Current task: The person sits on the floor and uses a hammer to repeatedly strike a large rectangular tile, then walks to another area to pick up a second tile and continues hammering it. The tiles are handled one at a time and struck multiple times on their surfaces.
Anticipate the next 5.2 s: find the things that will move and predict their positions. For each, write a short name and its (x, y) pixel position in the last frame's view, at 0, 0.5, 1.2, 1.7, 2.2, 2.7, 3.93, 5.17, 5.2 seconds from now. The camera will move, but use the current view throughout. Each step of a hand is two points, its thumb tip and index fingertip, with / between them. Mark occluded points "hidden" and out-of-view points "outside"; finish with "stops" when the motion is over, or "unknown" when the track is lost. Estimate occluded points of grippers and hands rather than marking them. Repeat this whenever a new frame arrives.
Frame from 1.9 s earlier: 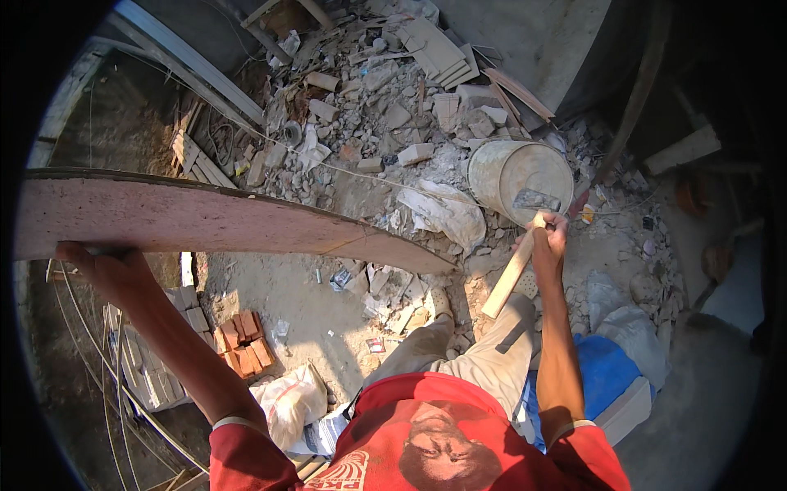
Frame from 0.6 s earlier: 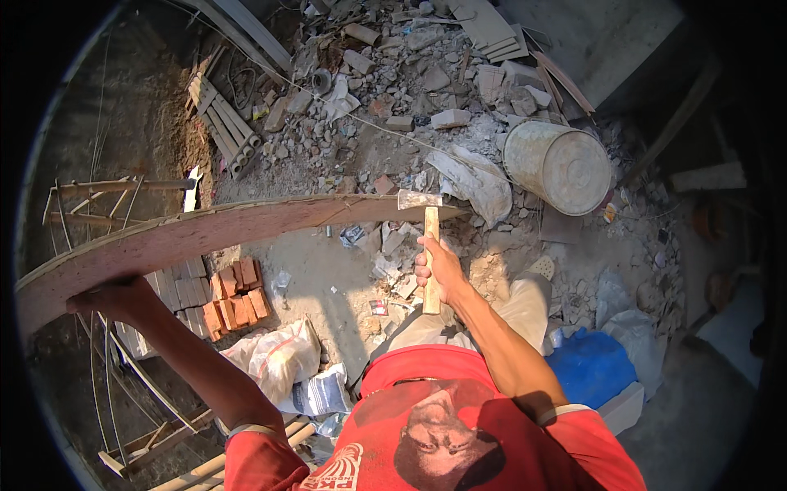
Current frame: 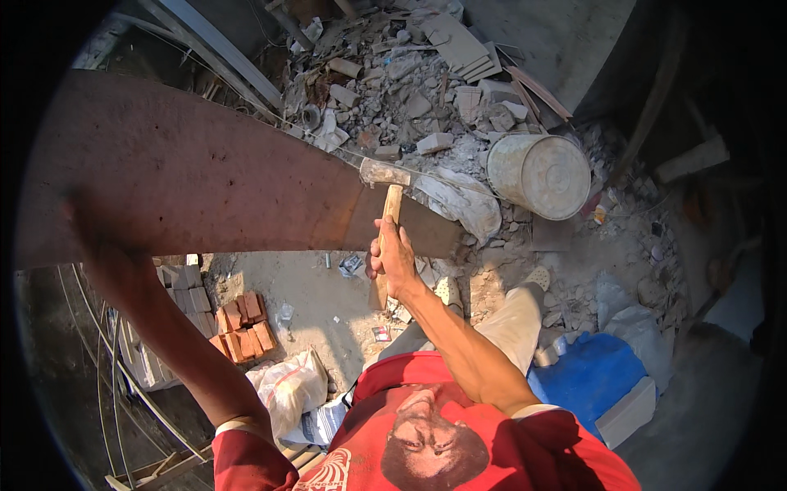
long pinkish plywood board: (221, 184) (221, 166) (191, 149) (177, 152) (196, 121) (219, 97) (267, 72) (213, 65) (211, 64)
wooden-handled hatchet hammer: (390, 215) (395, 210) (400, 134) (423, 123) (387, 187) (371, 166) (416, 142) (398, 159) (390, 156)
left hand: (72, 212)/(78, 199) (76, 180)/(93, 175) (81, 151)/(108, 158) (81, 161)/(102, 179) (88, 116)/(114, 123) (111, 74)/(132, 92) (193, 50)/(224, 57) (190, 98)/(220, 95) (189, 100)/(220, 96)
right hand: (390, 220)/(376, 228) (391, 213)/(382, 224) (367, 158)/(392, 155) (403, 146)/(418, 137) (379, 187)/(365, 207) (367, 178)/(360, 200) (399, 175)/(416, 171) (402, 157)/(383, 174) (400, 153)/(376, 170)

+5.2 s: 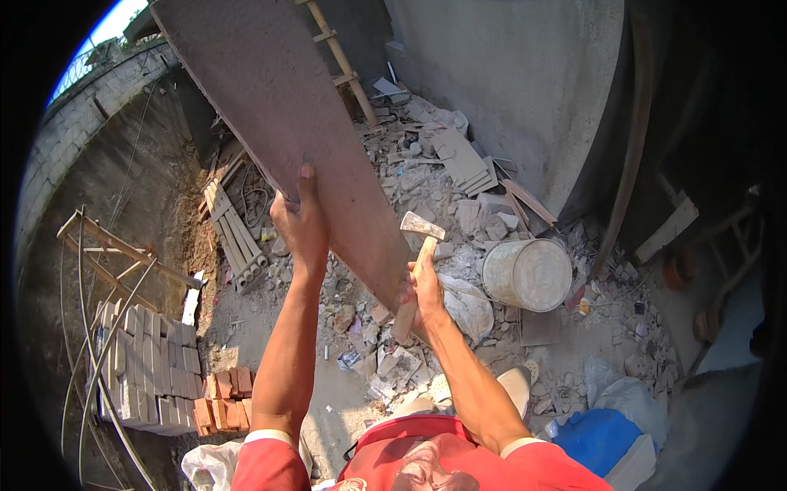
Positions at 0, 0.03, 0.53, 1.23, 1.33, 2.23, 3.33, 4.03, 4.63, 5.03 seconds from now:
long pinkish plywood board: (307, 147) (307, 146) (316, 141) (342, 115) (341, 105) (273, 180) (258, 199) (281, 166) stops
wooden-handled hatchet hammer: (423, 255) (419, 252) (355, 65) outside (397, 42) (439, 244) (347, 201) (320, 101) (385, 193) (280, 17)
left hand: (307, 168)/(314, 174) (306, 169)/(314, 175) (327, 155)/(330, 163) (344, 142)/(343, 145) (345, 142)/(345, 148) (221, 167)/(236, 169) (207, 189)/(227, 182) (235, 160)/(252, 163) stops
right hand: (427, 254)/(409, 266) (427, 250)/(406, 262) (368, 50)/(341, 75) outside (414, 22)/(393, 39) (440, 244)/(426, 258) (342, 184)/(332, 206) (314, 79)/(305, 102) (383, 176)/(370, 195) outside/(249, 16)

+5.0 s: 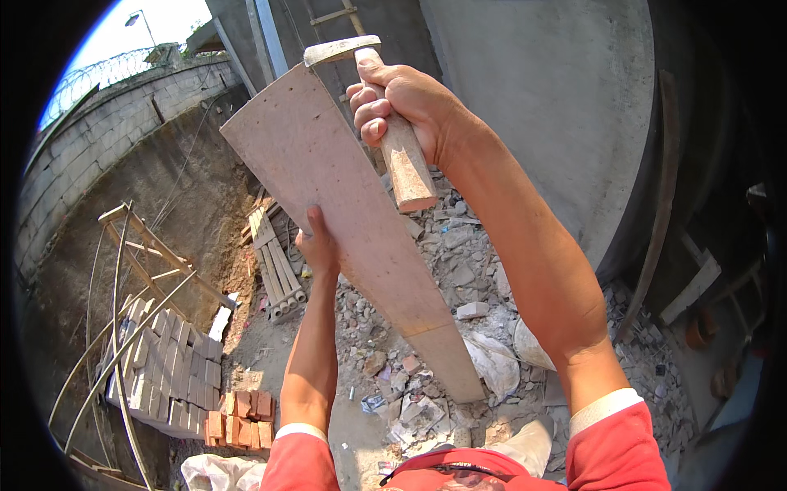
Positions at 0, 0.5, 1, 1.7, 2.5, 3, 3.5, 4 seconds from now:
long pinkish plywood board: (350, 221) (331, 236) (287, 272) (286, 267) (290, 259) (295, 251) (302, 245) (312, 236)
wooden-handled hatchet hammer: (381, 96) (453, 271) (423, 338) (402, 312) (409, 310) (399, 285) (415, 300) (394, 262)
left hand: (313, 207)/(323, 209) (282, 223)/(296, 214) (239, 260)/(247, 249) (239, 263)/(247, 248) (246, 258)/(261, 246) (253, 247)/(266, 243) (260, 241)/(272, 238) (269, 234)/(283, 236)
right hand: (365, 61)/(354, 88) (452, 260)/(440, 275) (419, 327)/(412, 340) (400, 308)/(396, 324) (405, 297)/(399, 314) (395, 276)/(390, 297) (409, 282)/(402, 303) (391, 244)/(382, 267)

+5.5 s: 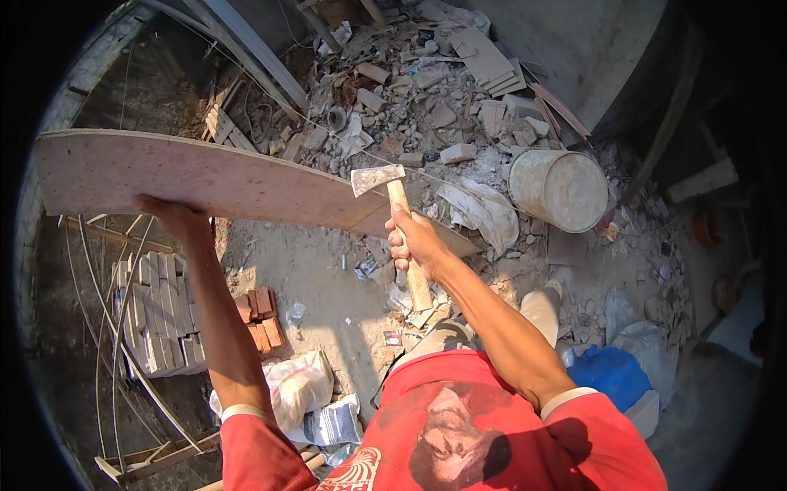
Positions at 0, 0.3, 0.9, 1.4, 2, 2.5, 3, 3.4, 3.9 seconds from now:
long pinkish plywood board: (228, 184) (233, 184) (245, 194) (251, 199) (249, 202) (260, 204) stops
wooden-handled hatchet hammer: (402, 218) (401, 212) (446, 235) (433, 238) (440, 241) (428, 228) (429, 219) (425, 221) (419, 217)
left hand: (135, 206)/(150, 178) (134, 206)/(150, 179) (132, 215)/(145, 181) (130, 220)/(144, 185) (128, 229)/(142, 192) stops
right hand: (399, 207)/(397, 227) (396, 201)/(395, 221) (446, 220)/(437, 236) (428, 224)/(423, 241) (436, 228)/(432, 244) (425, 241)/(436, 244) (421, 232)/(433, 233) (419, 235)/(431, 237) (415, 229)/(426, 231)

